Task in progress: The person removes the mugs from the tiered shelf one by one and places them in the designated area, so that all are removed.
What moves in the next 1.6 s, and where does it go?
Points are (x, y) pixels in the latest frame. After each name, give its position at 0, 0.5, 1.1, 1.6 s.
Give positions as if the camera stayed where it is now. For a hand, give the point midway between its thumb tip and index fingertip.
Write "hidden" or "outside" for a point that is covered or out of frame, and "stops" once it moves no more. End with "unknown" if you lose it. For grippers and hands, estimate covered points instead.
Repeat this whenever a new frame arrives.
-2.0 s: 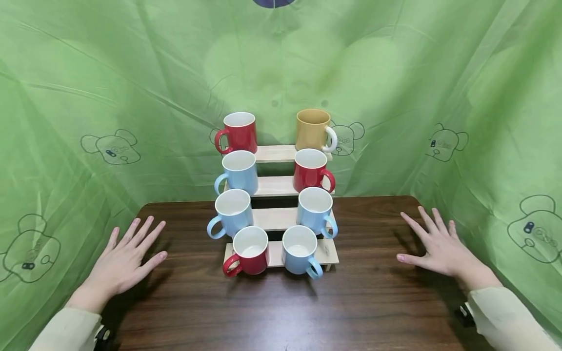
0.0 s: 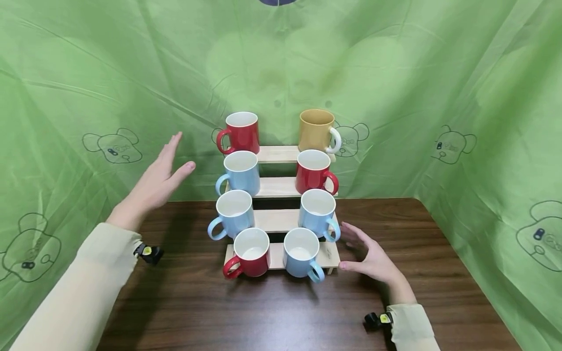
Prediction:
left hand: (182, 147) (192, 134) (201, 123) (222, 119)
right hand: (342, 246) (333, 255) stops

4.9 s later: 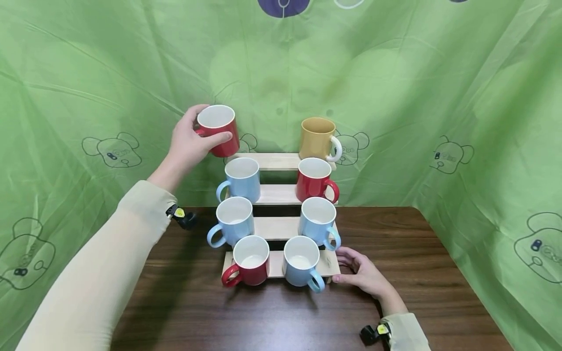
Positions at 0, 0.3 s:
red mug with white interior: (220, 130) (208, 134)
left hand: (217, 118) (205, 122)

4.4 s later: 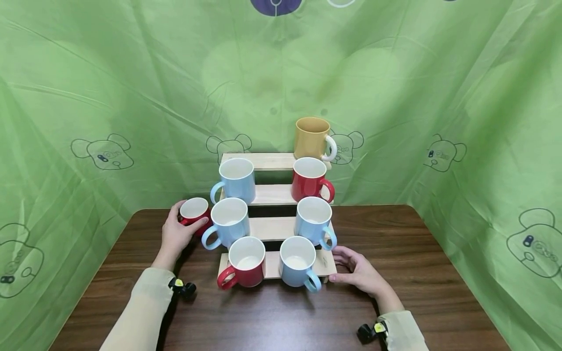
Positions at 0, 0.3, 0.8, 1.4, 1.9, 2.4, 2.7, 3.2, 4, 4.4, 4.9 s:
left hand: (191, 211) (191, 211) (191, 212) (185, 208) (182, 216) (184, 230) (188, 237) (204, 248) (219, 265) (222, 267) (224, 268)

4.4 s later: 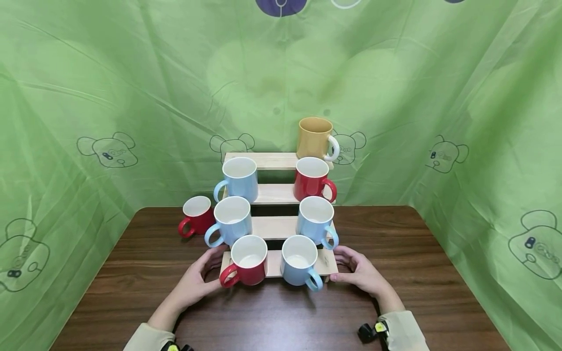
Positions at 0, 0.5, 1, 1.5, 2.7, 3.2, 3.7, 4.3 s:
right hand: (330, 266) (330, 265) (331, 266) (330, 266) (345, 243) (350, 219) (350, 174) (333, 142)

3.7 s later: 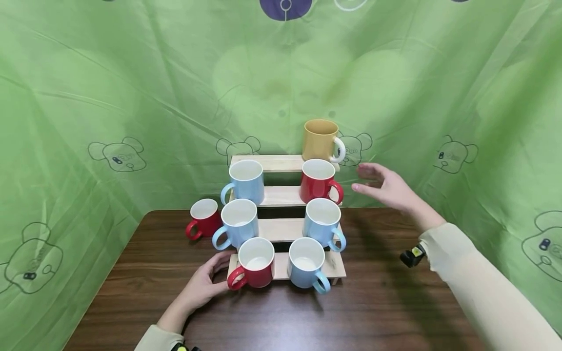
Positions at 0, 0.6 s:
right hand: (357, 175) (339, 144)

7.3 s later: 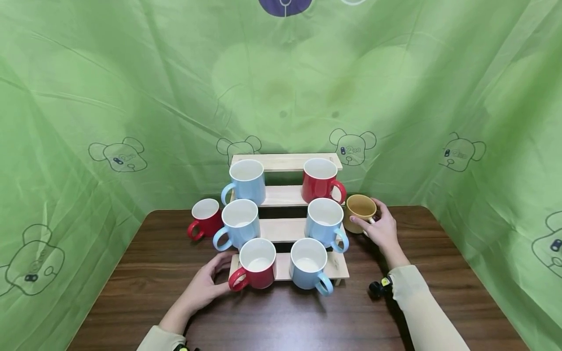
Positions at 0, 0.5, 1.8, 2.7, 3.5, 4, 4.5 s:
right hand: (363, 209) (363, 209) (363, 209) (366, 186) (349, 170) (333, 168) (327, 170)

